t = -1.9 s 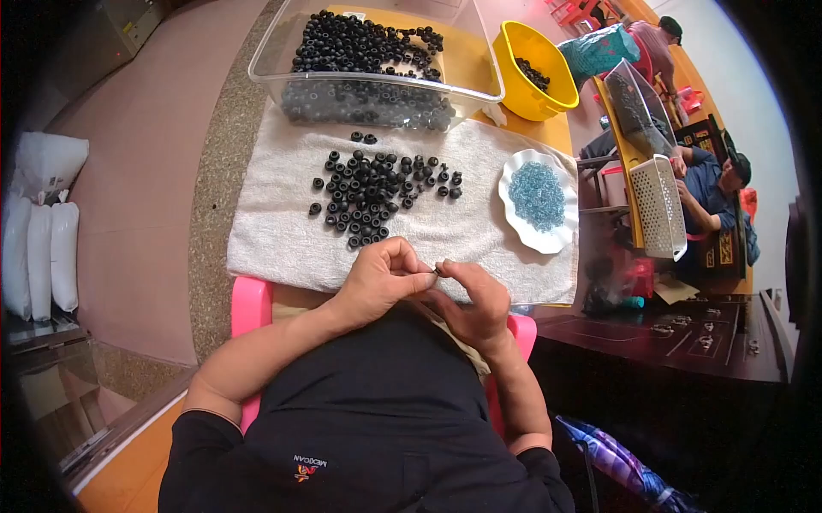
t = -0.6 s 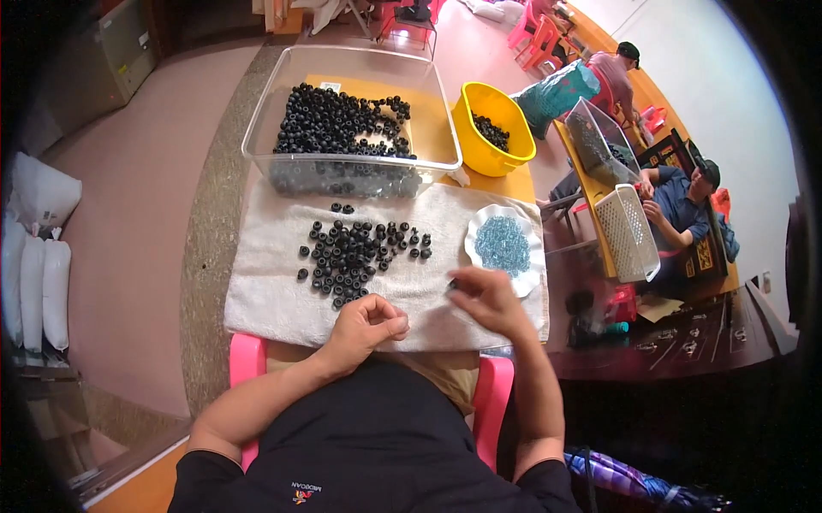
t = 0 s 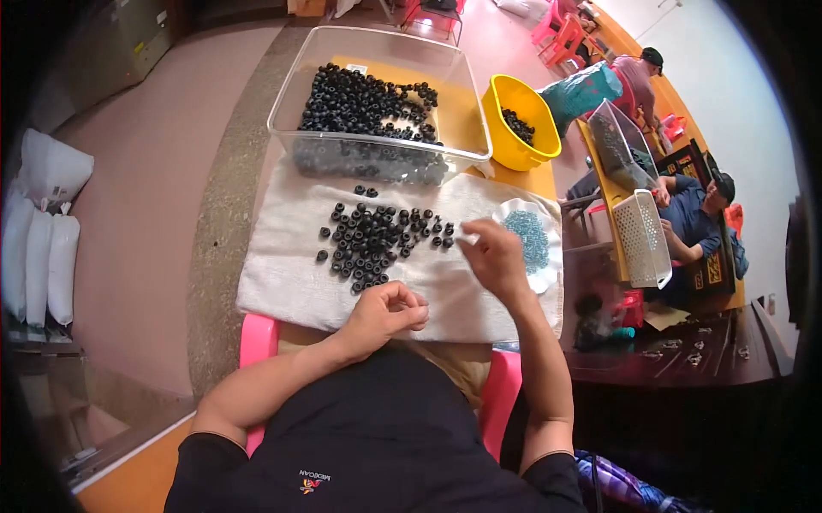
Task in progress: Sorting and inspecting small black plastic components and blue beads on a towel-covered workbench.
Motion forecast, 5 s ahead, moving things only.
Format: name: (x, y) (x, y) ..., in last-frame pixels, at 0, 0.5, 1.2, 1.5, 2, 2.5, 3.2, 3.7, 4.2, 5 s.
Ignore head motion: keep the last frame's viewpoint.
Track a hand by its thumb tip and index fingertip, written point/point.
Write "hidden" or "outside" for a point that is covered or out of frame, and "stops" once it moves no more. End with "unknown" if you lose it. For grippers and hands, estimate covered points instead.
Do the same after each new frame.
round black plastic cap: (405, 251) (405, 251) (415, 264) (420, 299) (426, 310) stops
left hand: (422, 312)/(417, 310) (422, 313)/(415, 312) (422, 311)/(416, 309) (415, 298)/(418, 293) (414, 305)/(413, 303) stops
right hand: (461, 242)/(464, 227) (427, 263)/(426, 247) (418, 271)/(421, 263) (428, 308)/(427, 295) (420, 317)/(424, 300) (419, 320)/(426, 304) (535, 283)/(531, 272) (528, 278)/(527, 272) (525, 276)/(526, 272) (506, 302)/(507, 295)

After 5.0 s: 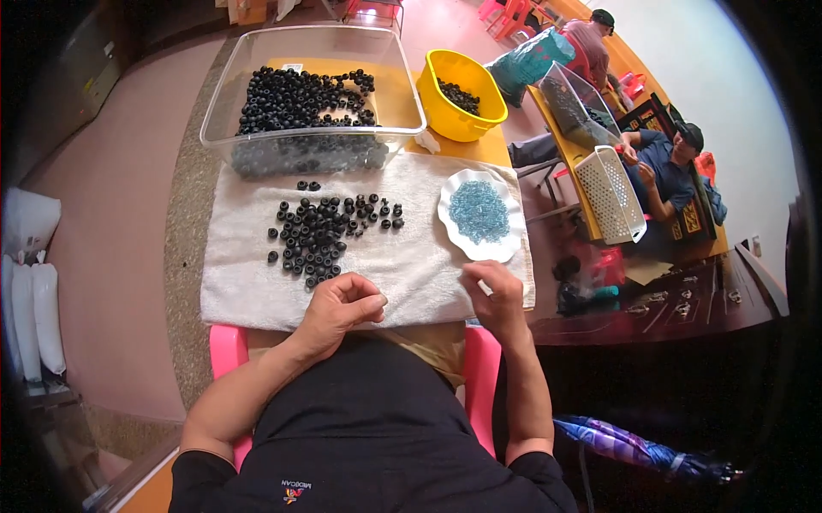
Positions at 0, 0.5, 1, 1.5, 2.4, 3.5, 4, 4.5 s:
tiny translucent blue bead: (464, 268) (401, 298) (394, 300) (389, 301) (389, 299) hidden hidden hidden
right hand: (471, 275)/(471, 268) (409, 301)/(406, 293) (399, 311)/(396, 301) (394, 314)/(387, 301) stops

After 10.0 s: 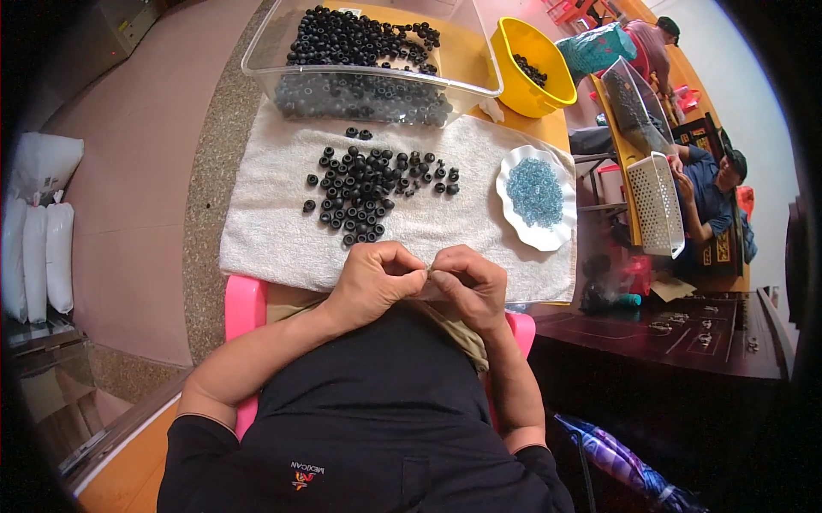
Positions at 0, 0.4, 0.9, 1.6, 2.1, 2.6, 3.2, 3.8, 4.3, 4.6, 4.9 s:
right hand: (437, 277)/(435, 271) (434, 278)/(432, 271) (439, 278)/(438, 273) (436, 275)/(431, 267) (440, 276)/(439, 269) (435, 272)/(431, 267) (443, 270)/(441, 262) (463, 239)/(458, 228) (439, 279)/(430, 272) (445, 272)/(438, 270) (447, 270)/(442, 266)

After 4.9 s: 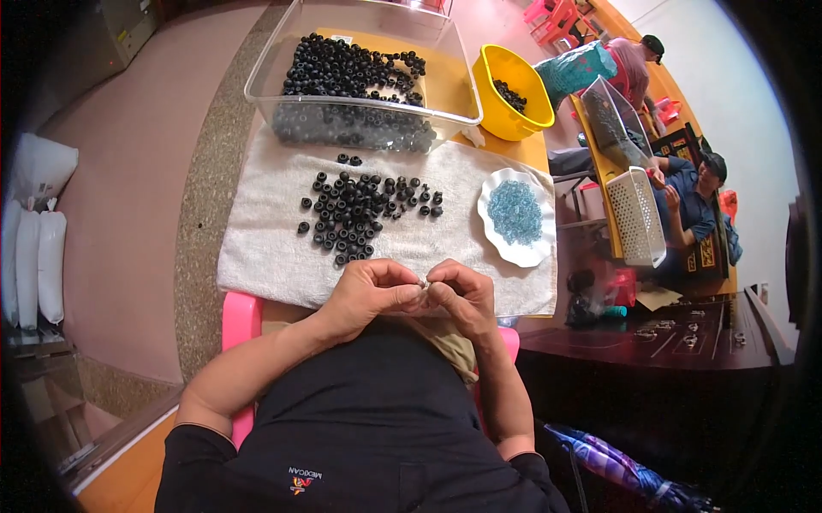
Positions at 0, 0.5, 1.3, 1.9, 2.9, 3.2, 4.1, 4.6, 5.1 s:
tiny black plastic insert: hidden hidden hidden hidden (415, 214) (430, 241) (423, 282) (421, 286) (418, 275)
right hand: (433, 287)/(428, 284) (426, 293)/(428, 285) (426, 303)/(422, 291) (438, 259)/(436, 248) (424, 224)/(418, 215) (434, 249)/(431, 241) (430, 289)/(423, 282) (428, 292)/(425, 288) (427, 288)/(426, 272)

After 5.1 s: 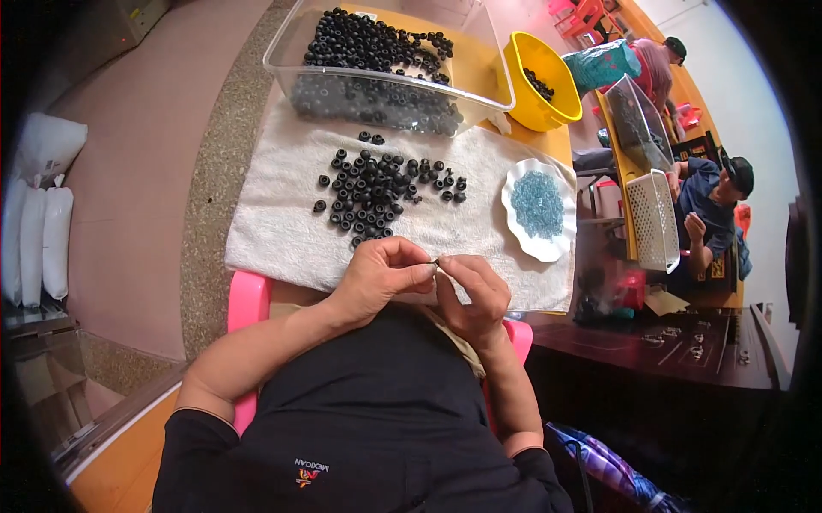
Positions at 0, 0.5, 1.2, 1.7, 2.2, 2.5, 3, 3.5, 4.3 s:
round black plastic cap: (447, 195) (447, 195) (447, 195) (447, 195) (447, 195) (447, 195) (448, 194) (432, 261) (438, 277)
left hand: (428, 270)/(428, 264) (427, 273)/(424, 266) (426, 267)/(423, 261) (424, 262)/(424, 260) (427, 263)/(428, 262) (427, 265)/(427, 265) (429, 266)/(429, 266) (423, 251)/(432, 255) (427, 278)/(426, 263)
right hand: (444, 276)/(446, 260) (431, 276)/(443, 255) (427, 272)/(437, 253) (531, 175)/(538, 165) (506, 186)/(510, 174) (479, 210)/(482, 196) (447, 206)/(451, 196) (430, 271)/(434, 254) (428, 284)/(432, 263)

